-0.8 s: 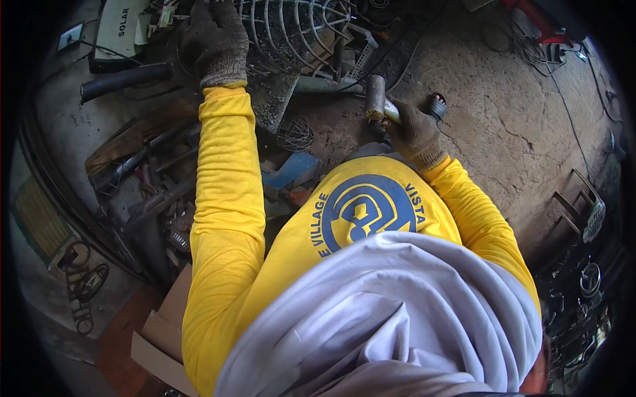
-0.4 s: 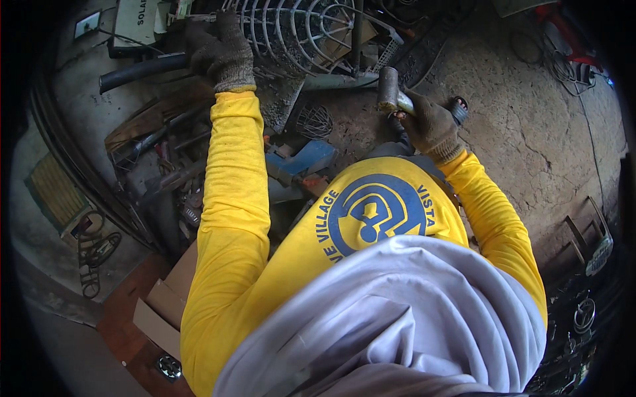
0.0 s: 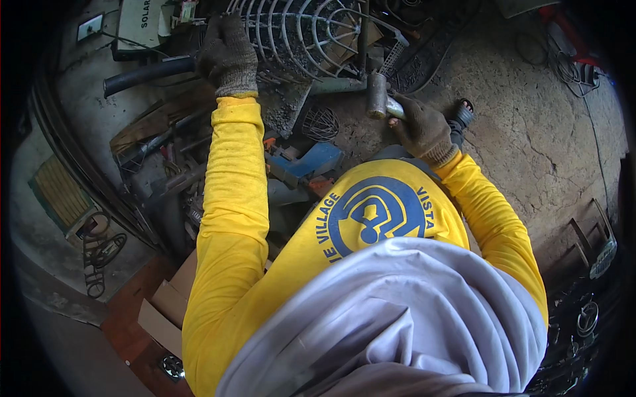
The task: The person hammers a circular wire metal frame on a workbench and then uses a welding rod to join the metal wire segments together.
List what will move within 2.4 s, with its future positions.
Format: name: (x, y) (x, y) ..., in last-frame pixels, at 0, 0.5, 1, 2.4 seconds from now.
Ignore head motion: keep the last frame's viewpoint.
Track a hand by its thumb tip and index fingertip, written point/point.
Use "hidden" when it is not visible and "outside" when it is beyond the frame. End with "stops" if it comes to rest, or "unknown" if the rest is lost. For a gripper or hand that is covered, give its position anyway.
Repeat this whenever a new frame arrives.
small steel hammer: (381, 98) (330, 74) (334, 70) (339, 78)
circular wire frame: (300, 33) (303, 23) (310, 17) (310, 13)
left hand: (234, 15)/(223, 16) (242, 10)/(229, 9) (246, 6)/(231, 4) (247, 3)/(235, 2)
right hand: (390, 122)/(394, 93) (340, 109)/(349, 79) (340, 106)/(352, 78) (346, 112)/(355, 89)

